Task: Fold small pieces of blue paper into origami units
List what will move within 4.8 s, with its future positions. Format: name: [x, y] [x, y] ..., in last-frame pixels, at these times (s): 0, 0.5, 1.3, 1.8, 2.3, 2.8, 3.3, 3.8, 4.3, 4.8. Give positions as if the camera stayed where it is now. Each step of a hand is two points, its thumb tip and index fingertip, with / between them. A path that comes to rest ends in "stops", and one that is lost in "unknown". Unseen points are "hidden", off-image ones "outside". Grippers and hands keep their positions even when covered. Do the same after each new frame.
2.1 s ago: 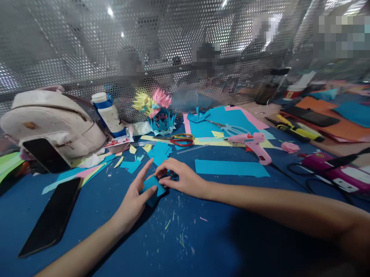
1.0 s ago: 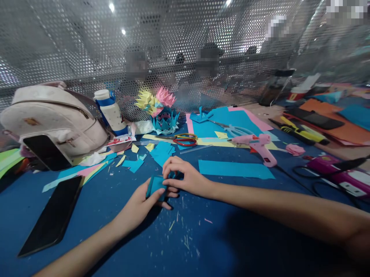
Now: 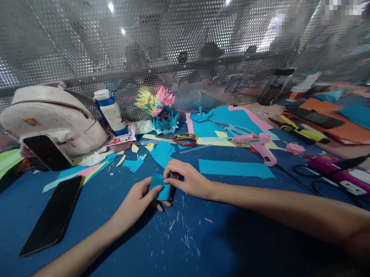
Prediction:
left hand: [166, 185]/[167, 188] [164, 184]/[163, 197] [165, 188]/[169, 206] [160, 184]/[165, 204] [159, 187]/[161, 203] [157, 184]/[151, 207] [155, 182]/[152, 206] [155, 182]/[154, 189] [154, 182]/[150, 191] [156, 185]/[154, 191]
right hand: [164, 181]/[167, 182] [164, 188]/[164, 181] [165, 185]/[167, 181] [163, 191]/[163, 185] [162, 189]/[163, 183] [161, 184]/[168, 185] [162, 182]/[167, 184] [162, 183]/[165, 184] [161, 185]/[166, 184] [161, 190]/[167, 184]

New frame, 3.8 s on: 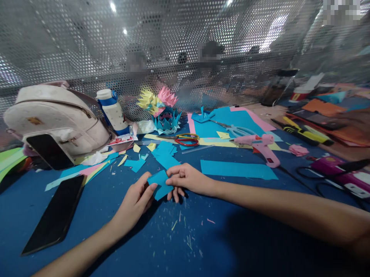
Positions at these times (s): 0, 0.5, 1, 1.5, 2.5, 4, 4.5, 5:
left hand: [157, 182]/[156, 189] [156, 182]/[152, 191] [158, 185]/[156, 191] [161, 187]/[156, 198] [160, 188]/[160, 187] [160, 187]/[156, 185] [162, 186]/[157, 180] [159, 184]/[154, 180]
right hand: [165, 183]/[168, 185] [163, 185]/[168, 185] [163, 190]/[169, 185] [166, 196]/[165, 182] [166, 195]/[165, 183] [165, 191]/[163, 179] [165, 188]/[164, 176] [166, 179]/[160, 174]

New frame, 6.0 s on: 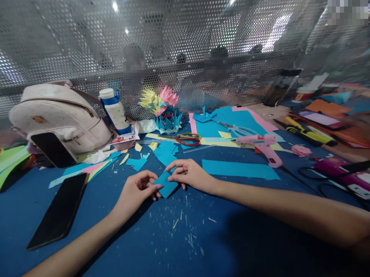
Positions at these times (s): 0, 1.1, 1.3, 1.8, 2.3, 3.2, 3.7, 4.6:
small creased blue paper piece: [166, 184] [172, 206] [172, 204] [172, 204] [174, 207] [175, 209] stops
left hand: [163, 185]/[159, 181] [160, 221]/[165, 214] [159, 218]/[165, 212] [158, 217]/[165, 207] [161, 235]/[172, 217] [161, 233]/[173, 217] [160, 231]/[173, 218] [160, 233]/[176, 222]
right hand: [167, 179]/[165, 173] [165, 199]/[170, 196] [164, 198]/[169, 195] [163, 199]/[169, 196] [165, 196]/[168, 193] [170, 199]/[168, 202] [170, 205]/[169, 205] [181, 202]/[183, 199]

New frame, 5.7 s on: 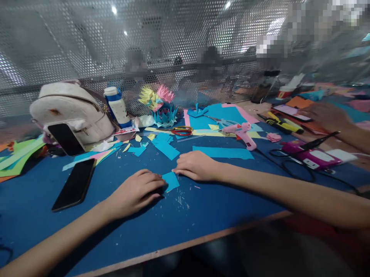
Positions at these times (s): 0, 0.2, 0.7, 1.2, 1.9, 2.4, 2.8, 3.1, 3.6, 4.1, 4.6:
small creased blue paper piece: [171, 182] [170, 179] [172, 182] [171, 184] [167, 157] [166, 161] [166, 162] [167, 162] [166, 160] [166, 159] [164, 156]
left hand: [159, 194]/[170, 185] [171, 188]/[169, 167] [175, 186]/[171, 175] [174, 182]/[172, 177] [165, 154]/[163, 155] [163, 156]/[164, 155] [163, 156]/[165, 157] [164, 156]/[164, 158] [164, 157]/[162, 158] [163, 154]/[159, 158] [163, 154]/[156, 161]
right hand: [176, 171]/[177, 172] [176, 159]/[172, 162] [177, 154]/[174, 158] [171, 152]/[169, 156] [166, 150]/[167, 153] [167, 157]/[167, 160] [167, 158]/[168, 160] [167, 158]/[169, 161] [166, 154]/[167, 157] [165, 152]/[168, 155] [165, 151]/[173, 152]

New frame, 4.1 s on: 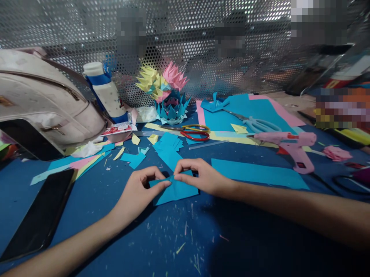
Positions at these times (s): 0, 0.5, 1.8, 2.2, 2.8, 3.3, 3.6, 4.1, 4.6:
small creased blue paper piece: [174, 189] [171, 184] [169, 173] [168, 174] [168, 168] [168, 167] [167, 174] [167, 175] [173, 197]
left hand: [170, 180]/[163, 187] [170, 181]/[158, 191] [167, 176]/[163, 180] [168, 178]/[162, 181] [170, 181]/[166, 186] [167, 174]/[163, 189] [165, 178]/[159, 199] [162, 173]/[157, 194] [175, 211]/[167, 215]
right hand: [173, 177]/[177, 179] [173, 177]/[185, 176] [176, 173]/[181, 172] [175, 172]/[181, 170] [175, 169]/[181, 167] [176, 172]/[182, 177] [176, 175]/[197, 190] [175, 181]/[190, 194] [174, 197]/[182, 198]

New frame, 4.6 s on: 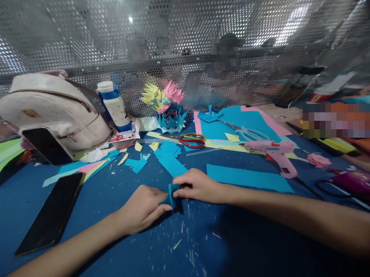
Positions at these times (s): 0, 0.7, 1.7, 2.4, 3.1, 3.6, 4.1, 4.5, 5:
small creased blue paper piece: [171, 196] [151, 159] hidden hidden hidden hidden hidden hidden hidden
short blue paper strip: [175, 166] [174, 171] [170, 174] [171, 176] [167, 180] [163, 171] [168, 179] [175, 182] [168, 175]
left hand: [172, 206]/[166, 213] [151, 159]/[146, 169] [164, 145]/[170, 150] [170, 182]/[168, 180] [175, 187]/[174, 186] [161, 168]/[160, 180] [170, 179]/[168, 164] [170, 178]/[163, 194] [166, 174]/[159, 188]
right hand: [171, 197]/[179, 198] [172, 185]/[169, 162] [180, 171]/[174, 160] [180, 170]/[174, 170] [175, 176]/[172, 178] [172, 179]/[172, 172] [174, 173]/[174, 173] [174, 172]/[175, 172] [172, 178]/[174, 173]

